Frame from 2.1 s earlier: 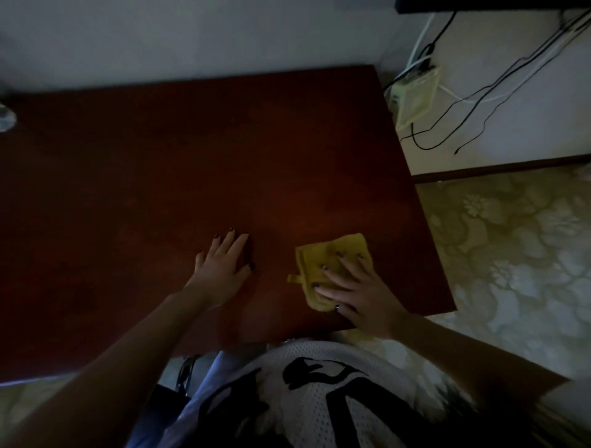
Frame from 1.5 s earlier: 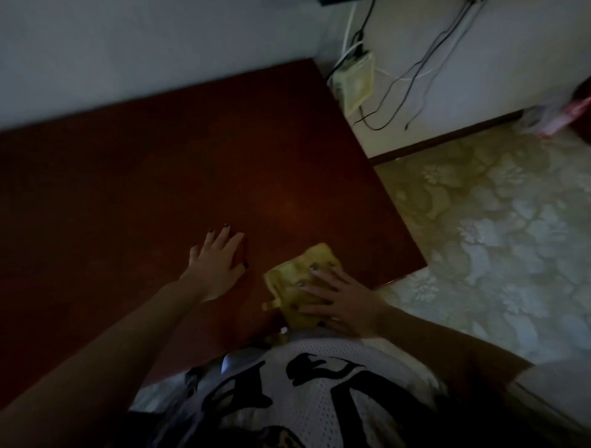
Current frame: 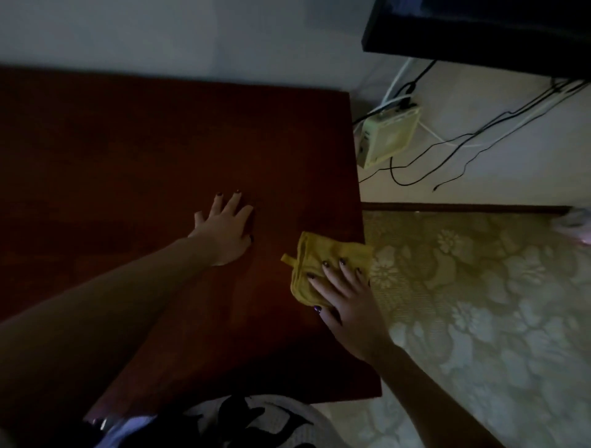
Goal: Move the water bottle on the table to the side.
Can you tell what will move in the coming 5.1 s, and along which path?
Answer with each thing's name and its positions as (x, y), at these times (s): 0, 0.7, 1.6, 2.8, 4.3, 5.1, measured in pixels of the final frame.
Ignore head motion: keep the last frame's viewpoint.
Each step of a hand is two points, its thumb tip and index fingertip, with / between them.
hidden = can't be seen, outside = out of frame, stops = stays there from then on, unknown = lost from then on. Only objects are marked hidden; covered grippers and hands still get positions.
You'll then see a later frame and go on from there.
yellow rag: (329, 268) (329, 109) (305, 275) (71, 292) (78, 292) (78, 292)
clear water bottle with white cap: hidden hidden hidden outside outside (296, 78)
clear water bottle with white cap: outside outside outside outside (78, 91) (332, 99)
left hand: (251, 234)/(252, 201) (236, 210)/(250, 182) (220, 245)/(237, 221) outside outside (308, 68)/(292, 44)
right hand: (319, 307)/(311, 277) (321, 118)/(319, 101) (295, 314)/(278, 284) outside outside (315, 72)/(337, 46)

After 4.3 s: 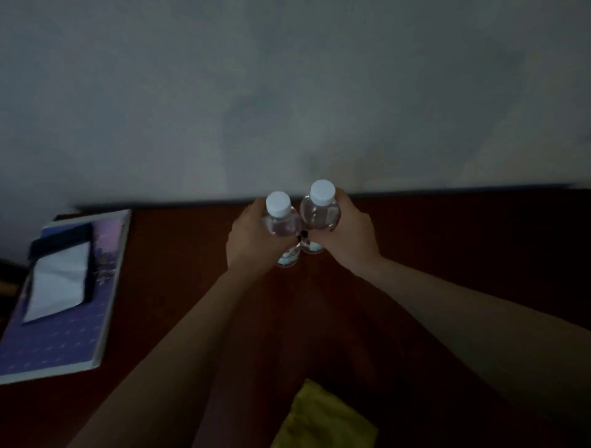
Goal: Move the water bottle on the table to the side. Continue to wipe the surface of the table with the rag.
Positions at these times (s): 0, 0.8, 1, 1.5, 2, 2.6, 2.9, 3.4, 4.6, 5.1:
yellow rag: (325, 423) (325, 423) (325, 423) (325, 423) (325, 423) (325, 423) (325, 423) (338, 420) (324, 436) (481, 439)
clear water bottle with white cap: (283, 227) (578, 178) (582, 177) (578, 186) stops
clear water bottle with white cap: (319, 215) outside outside outside stops
left hand: (300, 231)/(281, 214) outside/(580, 165) outside/(589, 155) (436, 243)/(427, 222) (161, 306)/(159, 283) (100, 339)/(43, 326) (96, 342)/(41, 323) (228, 403)/(211, 358) outside/(252, 431) outside/(265, 446)
right hand: (306, 233)/(320, 191) outside outside (483, 240)/(513, 213) (201, 304)/(211, 263) (88, 358)/(91, 330) (128, 351)/(129, 320) outside/(289, 424) outside outside/(445, 439)

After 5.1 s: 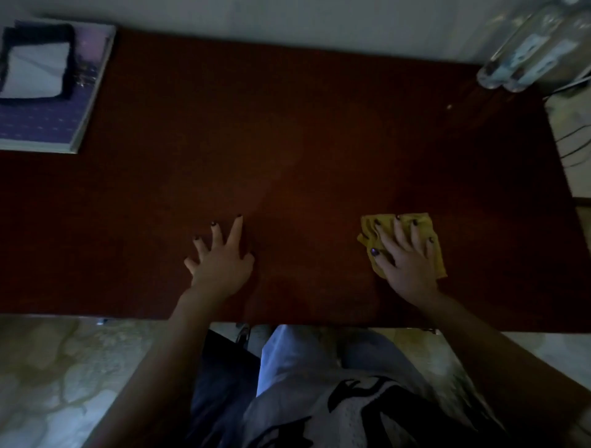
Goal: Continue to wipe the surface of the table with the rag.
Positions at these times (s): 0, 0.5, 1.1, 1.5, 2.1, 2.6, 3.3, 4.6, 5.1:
yellow rag: (403, 245) (320, 286) (510, 300) (388, 284) (281, 281) (430, 289) (478, 299) (502, 268) (480, 247)
left hand: (250, 251)/(238, 213) (301, 286)/(288, 246) (426, 306)/(419, 265) (325, 312)/(313, 271) (249, 349)/(241, 314) (397, 309)/(395, 270) (407, 303)/(411, 269) (508, 244)/(491, 210) (508, 223)/(476, 203)
right hand: (371, 248)/(378, 220) (335, 336)/(310, 315) (545, 339)/(521, 311) (410, 330)/(381, 314) (301, 332)/(258, 320) (457, 351)/(443, 311) (505, 332)/(489, 288) (575, 293)/(558, 266) (532, 259)/(516, 240)

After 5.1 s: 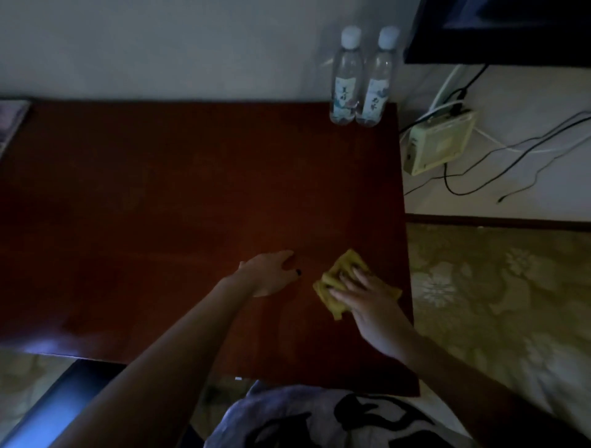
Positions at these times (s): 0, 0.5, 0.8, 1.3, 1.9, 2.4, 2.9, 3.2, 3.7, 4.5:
yellow rag: (351, 285) (353, 193) (370, 139) (330, 242) (366, 166) (356, 281) (354, 332) (361, 336) outside hidden
left hand: (300, 266)/(290, 243) (290, 242)/(272, 216) (293, 238)/(273, 215) (283, 238)/(272, 215) (279, 238)/(273, 213) (288, 251)/(283, 230) (337, 328)/(331, 311) (349, 322)/(349, 306) (575, 334)/outside outside
right hand: (352, 304)/(329, 283) (375, 212)/(352, 192) (379, 160)/(367, 140) (335, 265)/(313, 260) (369, 188)/(355, 171) (360, 306)/(337, 287) (366, 322)/(362, 294) (371, 318)/(376, 298) outside unknown

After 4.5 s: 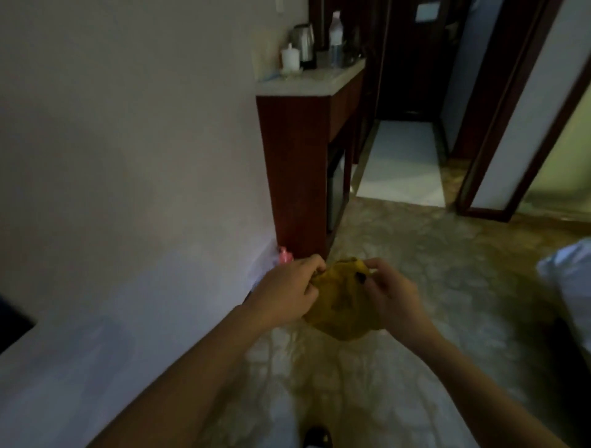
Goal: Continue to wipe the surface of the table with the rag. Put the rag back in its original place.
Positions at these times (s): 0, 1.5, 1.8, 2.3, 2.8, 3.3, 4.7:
yellow rag: (344, 300) (325, 66) (325, 65) (327, 63) hidden hidden hidden
left hand: (315, 282)/(327, 271) (308, 71)/(314, 63) (308, 74)/(305, 73) (312, 116)/(304, 122) (365, 201)/(351, 206) outside unknown
right hand: (363, 278)/(355, 271) (323, 59)/(320, 57) (312, 63)/(309, 61) (314, 86)/(302, 85) (349, 172)/(340, 169) outside unknown

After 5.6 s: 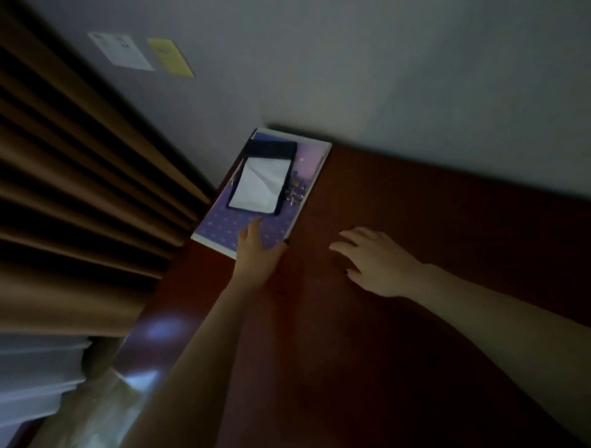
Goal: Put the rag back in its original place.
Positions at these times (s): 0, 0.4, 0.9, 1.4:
black notepad holder with white paper: (262, 178) (267, 173) (285, 168) (343, 202)
left hand: (286, 241)/(261, 214) (259, 190)/(230, 179) (282, 192)/(265, 172) (335, 221)/(329, 191)
right hand: (342, 266)/(325, 237) (271, 213)/(267, 177) (277, 208)/(280, 170) (336, 244)/(346, 197)

